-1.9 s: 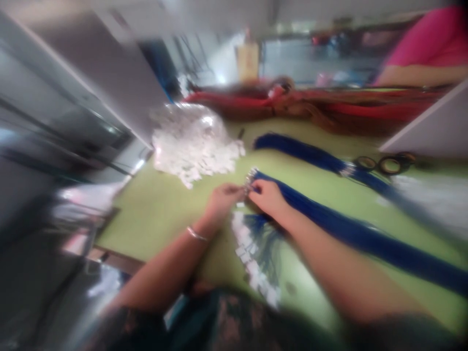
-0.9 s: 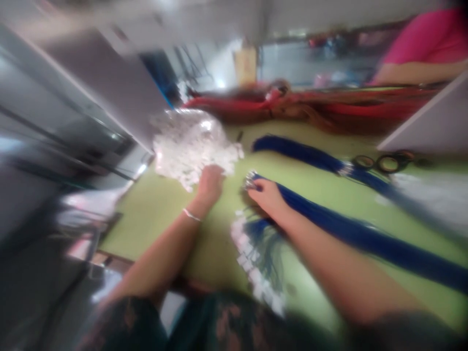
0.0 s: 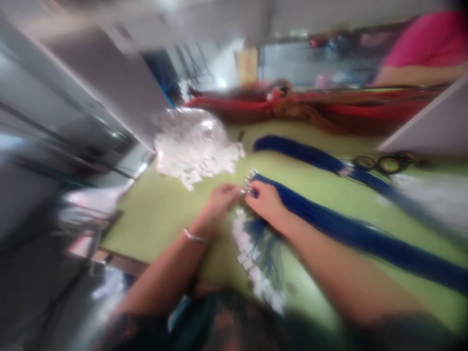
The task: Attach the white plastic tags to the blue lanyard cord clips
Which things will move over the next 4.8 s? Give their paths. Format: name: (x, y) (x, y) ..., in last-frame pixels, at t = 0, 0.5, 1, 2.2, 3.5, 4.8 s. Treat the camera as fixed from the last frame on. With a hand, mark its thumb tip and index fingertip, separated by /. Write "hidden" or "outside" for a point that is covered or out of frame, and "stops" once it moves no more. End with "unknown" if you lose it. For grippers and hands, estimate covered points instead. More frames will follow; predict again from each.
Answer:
white plastic tag: (241, 191) (242, 191) (242, 207) hidden hidden hidden
left hand: (241, 188)/(239, 192) (245, 190)/(242, 192) (243, 203)/(240, 205) (241, 194)/(239, 195) unknown

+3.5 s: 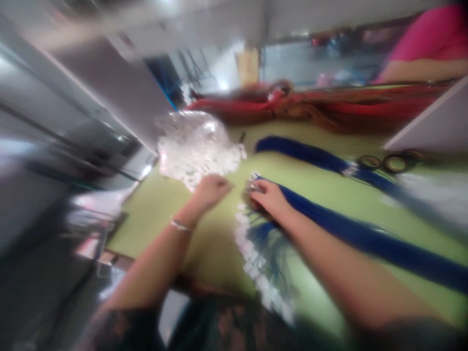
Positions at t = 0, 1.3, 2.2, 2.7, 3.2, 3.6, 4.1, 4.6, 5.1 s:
white plastic tag: hidden hidden hidden hidden hidden hidden (218, 178) (241, 193) (243, 195)

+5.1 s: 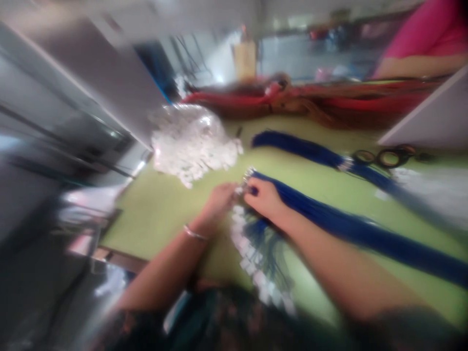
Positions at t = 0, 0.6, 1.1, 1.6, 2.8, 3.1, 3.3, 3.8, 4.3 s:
white plastic tag: hidden hidden (224, 161) (229, 178) (242, 188) (245, 204) hidden hidden hidden
white plastic tag: hidden hidden hidden hidden hidden hidden hidden (211, 171) (242, 191)
left hand: (240, 185)/(238, 195) (244, 191)/(243, 196) (227, 164)/(224, 165) (229, 179)/(231, 179) (245, 188)/(242, 193) (248, 204)/(244, 208) (210, 175)/(210, 173) (214, 175)/(214, 170) (244, 190)/(245, 190)

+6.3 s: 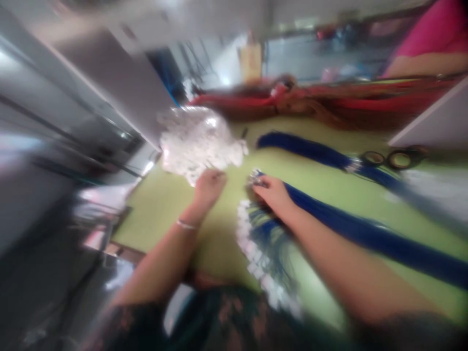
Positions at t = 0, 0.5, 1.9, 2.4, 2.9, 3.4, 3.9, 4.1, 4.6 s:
white plastic tag: hidden (227, 180) (244, 189) (245, 191) (247, 191) hidden hidden hidden hidden
white plastic tag: hidden hidden hidden hidden hidden hidden (228, 173) (230, 177) (244, 189)
left hand: (226, 180)/(226, 178) (229, 179)/(230, 176) (245, 184)/(242, 191) (248, 186)/(243, 194) (249, 187)/(245, 194) (224, 172)/(226, 167) (229, 175)/(230, 174) (231, 179)/(229, 177) (245, 187)/(242, 187)
right hand: (253, 188)/(254, 189) (253, 190)/(253, 193) (254, 192)/(257, 195) (252, 193)/(254, 196) (254, 195)/(255, 199) (250, 189)/(251, 189) (252, 189)/(253, 190) (253, 189)/(252, 189) (252, 188)/(253, 194)

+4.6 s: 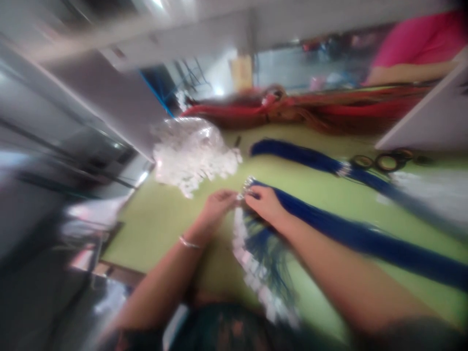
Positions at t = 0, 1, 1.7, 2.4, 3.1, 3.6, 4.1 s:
white plastic tag: (239, 197) (241, 198) (242, 217) hidden hidden hidden hidden
white plastic tag: hidden hidden hidden (221, 182) (241, 197) (243, 196) (243, 199)
left hand: (239, 196)/(237, 196) (241, 198)/(240, 198) (231, 204)/(231, 199) (225, 184)/(225, 183) (241, 194)/(242, 203) (246, 192)/(243, 198) (246, 196)/(242, 205)

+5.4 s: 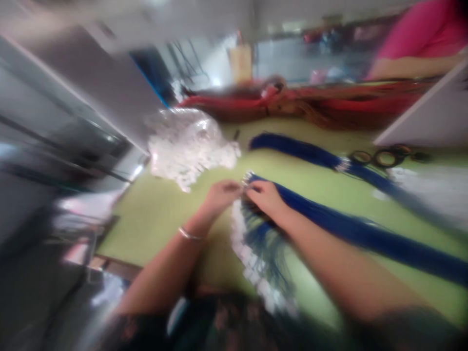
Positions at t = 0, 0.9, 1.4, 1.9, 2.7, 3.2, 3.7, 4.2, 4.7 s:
white plastic tag: hidden hidden hidden hidden (186, 188) (226, 186) (238, 194) stops
right hand: (246, 192)/(246, 196) (246, 194)/(246, 197) (247, 194)/(247, 197) (246, 190)/(247, 194) (244, 194)/(244, 194) (248, 194)/(246, 194) (246, 197)/(249, 197) (244, 202)/(244, 201) (246, 198)/(250, 200)

